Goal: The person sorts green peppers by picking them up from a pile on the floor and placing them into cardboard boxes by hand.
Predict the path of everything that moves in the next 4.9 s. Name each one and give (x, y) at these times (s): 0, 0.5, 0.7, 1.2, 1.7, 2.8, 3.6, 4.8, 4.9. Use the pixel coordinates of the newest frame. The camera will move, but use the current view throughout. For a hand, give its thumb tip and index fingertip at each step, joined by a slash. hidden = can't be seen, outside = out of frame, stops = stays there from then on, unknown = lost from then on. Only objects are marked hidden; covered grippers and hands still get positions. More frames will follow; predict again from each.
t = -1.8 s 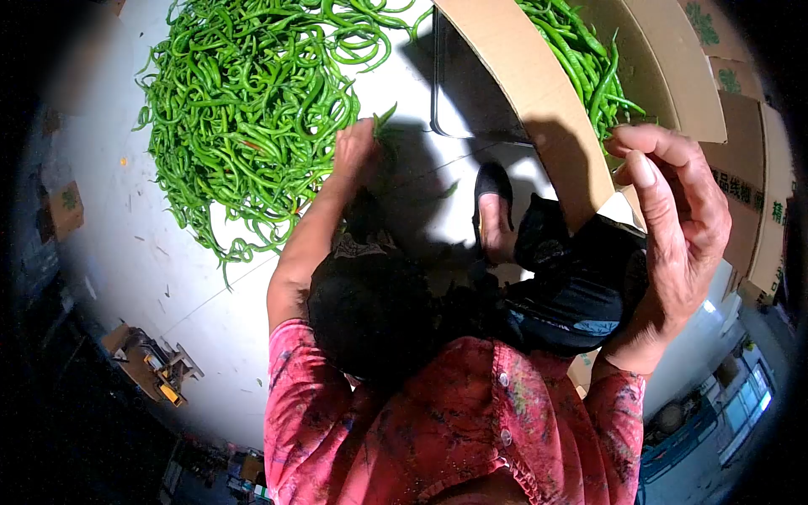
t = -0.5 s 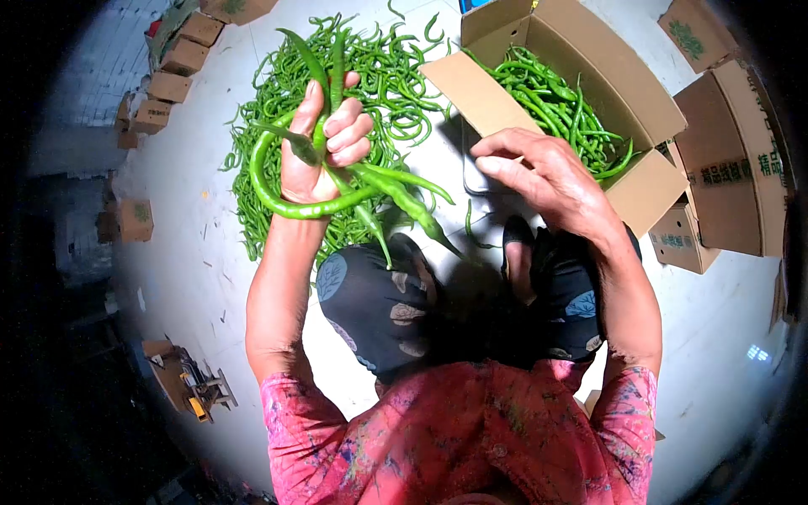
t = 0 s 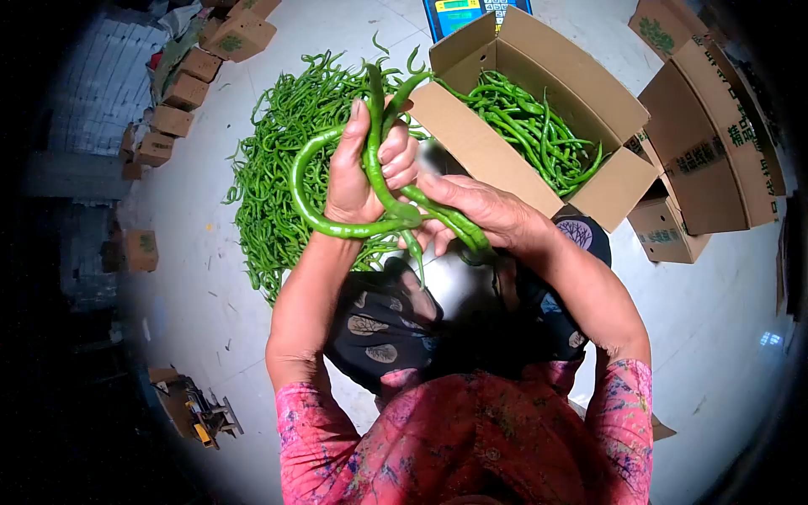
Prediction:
bunch of green peppers: (379, 177) (397, 172) (406, 173) (462, 134) (538, 112) (477, 126) hidden hidden hidden
left hand: (353, 99)/(410, 104) (377, 113)/(421, 110) (401, 131)/(424, 121) (375, 140)/(410, 125) (340, 110)/(358, 102) (480, 110)/(478, 95) (436, 74)/(440, 68) (339, 199)/(334, 189) (308, 202)/(299, 195)
right hand: (424, 174)/(399, 219) (404, 204)/(394, 203) (407, 200)/(392, 178) (446, 147)/(441, 128) (513, 109)/(516, 100) (477, 160)/(482, 134) (494, 200)/(502, 190) (436, 223)/(428, 199) (436, 224)/(426, 199)

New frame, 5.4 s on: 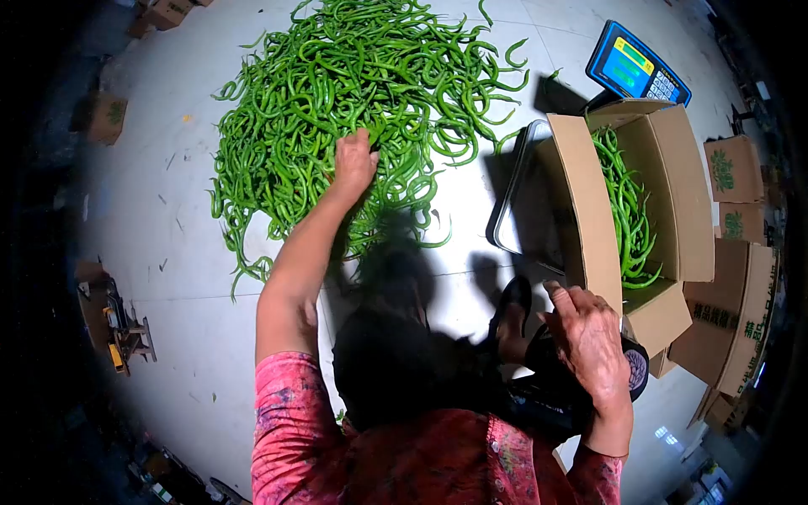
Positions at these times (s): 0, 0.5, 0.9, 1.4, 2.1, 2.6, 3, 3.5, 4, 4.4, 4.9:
bunch of green peppers: hidden hidden (383, 137) (312, 123) (254, 173) (318, 140) (310, 133) (389, 263) (450, 254) (519, 267) (571, 257)
left hand: (380, 153)/(367, 135) (400, 166)/(382, 129) (395, 164)/(380, 134) (315, 135)/(308, 115) (211, 173)/(257, 122) (332, 148)/(324, 125) (319, 146)/(314, 136) (347, 254)/(413, 185) (448, 270)/(498, 216) (537, 280)/(533, 232) (561, 281)/(557, 246)
right hand: (552, 318)/(557, 287) (550, 319)/(554, 285) (551, 317)/(552, 282) (556, 318)/(560, 285) (549, 302)/(557, 278) (541, 304)/(548, 286) (535, 304)/(545, 289) (540, 324)/(537, 297) (510, 328)/(520, 289) (558, 302)/(557, 291) (591, 293)/(609, 276)

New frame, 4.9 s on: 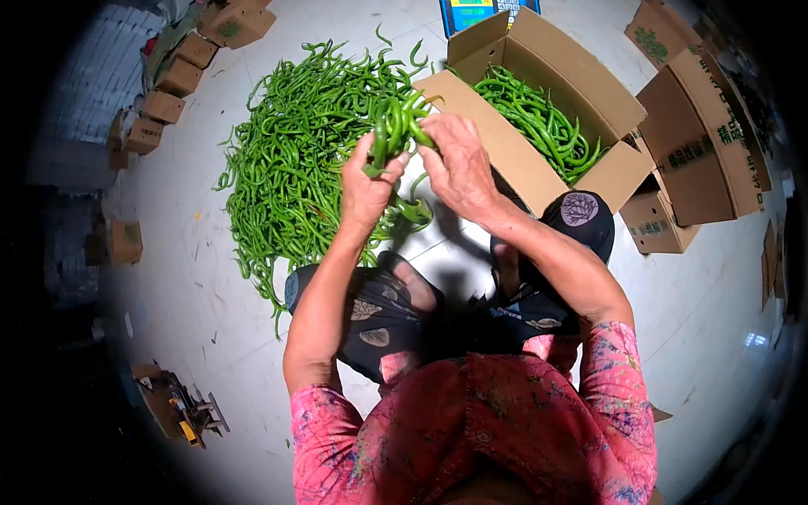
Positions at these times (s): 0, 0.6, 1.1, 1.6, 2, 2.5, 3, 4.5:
bunch of green peppers: (395, 136) (369, 154) (418, 151) (349, 152) (435, 175) (378, 161) (254, 152) (397, 158)
left hand: (406, 155)/(396, 140) (371, 150)/(372, 129) (422, 166)/(409, 138) (350, 151)/(348, 125) (435, 202)/(440, 171) (367, 160)/(370, 129) (255, 148)/(254, 144) (366, 142)/(379, 136)
right hand: (424, 148)/(429, 131) (446, 116)/(436, 115) (427, 141)/(418, 134) (461, 109)/(454, 109) (432, 128)/(423, 133) (449, 113)/(440, 116) (440, 125)/(435, 126) (422, 146)/(415, 138)

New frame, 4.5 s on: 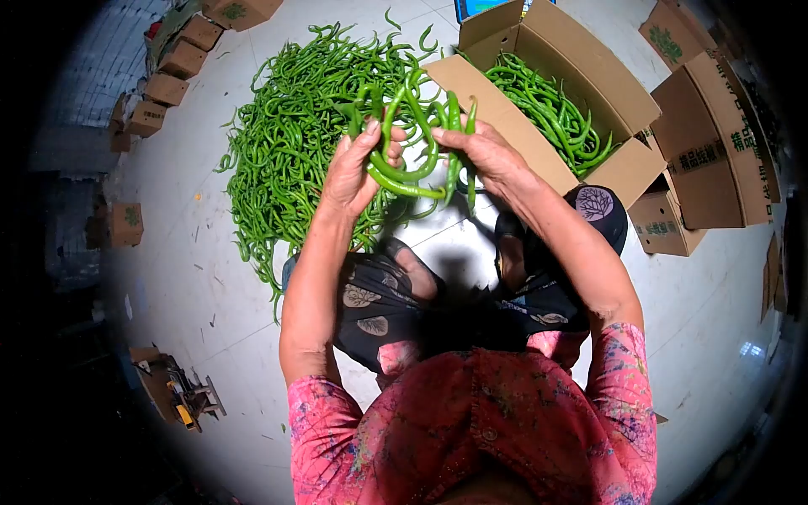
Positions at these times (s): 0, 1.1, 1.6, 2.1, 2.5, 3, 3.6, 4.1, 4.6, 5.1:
bunch of green peppers: (404, 141) (428, 160) (434, 138) (427, 140) (433, 148) (469, 117) (445, 135) (418, 157) (416, 157) (413, 161)
left hand: (372, 124)/(387, 118) (423, 138)/(428, 127) (292, 103)/(309, 90) (408, 130)/(405, 118) (417, 132)/(422, 130) (347, 111)/(361, 106) (382, 127)/(377, 119) (432, 145)/(424, 130) (386, 138)/(396, 129) (399, 134)/(405, 125)
right hand: (432, 130)/(424, 122) (419, 163)/(413, 144) (432, 133)/(433, 128) (421, 142)/(420, 128) (429, 136)/(429, 124) (454, 111)/(448, 112) (430, 143)/(425, 137) (422, 169)/(421, 154) (444, 129)/(429, 126) (426, 140)/(417, 141)

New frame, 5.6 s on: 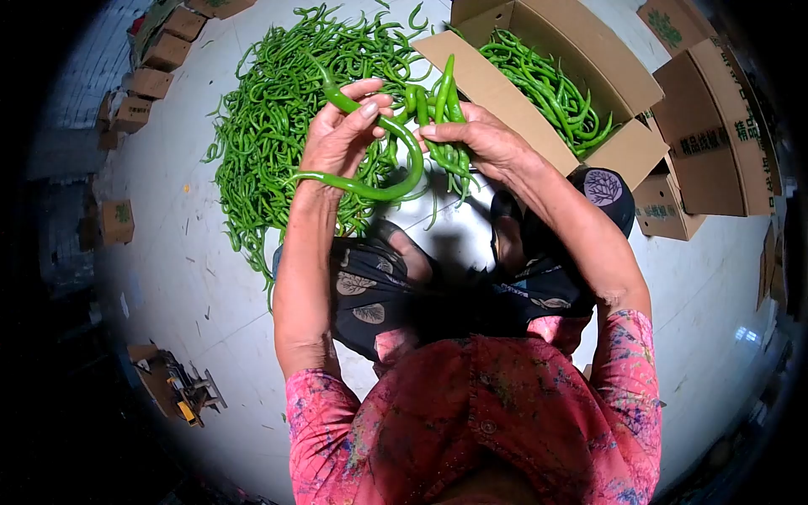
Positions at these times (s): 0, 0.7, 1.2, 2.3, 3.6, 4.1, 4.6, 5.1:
bunch of green peppers: (429, 133) (451, 92) (394, 111) (361, 97) hidden hidden hidden hidden
left hand: (372, 103)/(376, 85) (349, 107)/(349, 91) (399, 112)/(410, 109) (337, 112)/(352, 64) (480, 95)/(478, 89) (327, 200)/(329, 196) (357, 190)/(342, 179) (372, 181)/(353, 160)
right hand: (425, 130)/(409, 113) (438, 102)/(447, 83) (417, 163)/(398, 131) (423, 157)/(403, 114) (454, 221)/(451, 205) (501, 138)/(493, 114) (477, 160)/(456, 133) (467, 169)/(441, 143)

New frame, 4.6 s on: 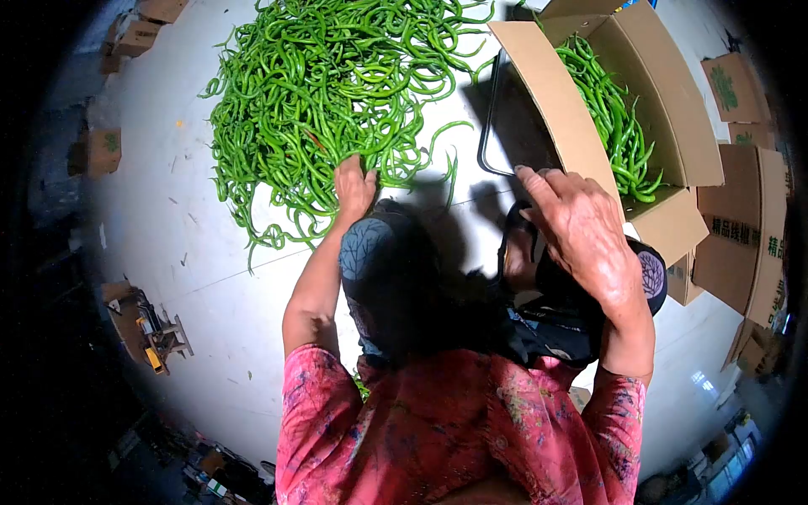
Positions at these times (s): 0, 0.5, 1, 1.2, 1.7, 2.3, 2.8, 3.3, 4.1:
bunch of green peppers: hidden (372, 134) (357, 126) (405, 117) (400, 107) (356, 85) (425, 136) (443, 166) (412, 144)
left hand: (372, 169)/(357, 153) (388, 158)/(372, 130) (368, 139)/(349, 122) (406, 132)/(393, 111) (406, 119)/(398, 106) (328, 86)/(327, 53) (392, 143)/(386, 79) (429, 160)/(420, 114) (398, 140)/(384, 116)
right hand: (548, 214)/(535, 174) (533, 220)/(510, 176) (534, 225)/(518, 187) (532, 230)/(511, 187) (532, 225)/(513, 187) (515, 230)/(504, 188) (518, 149)/(481, 127) (495, 162)/(476, 126) (546, 130)/(535, 104)

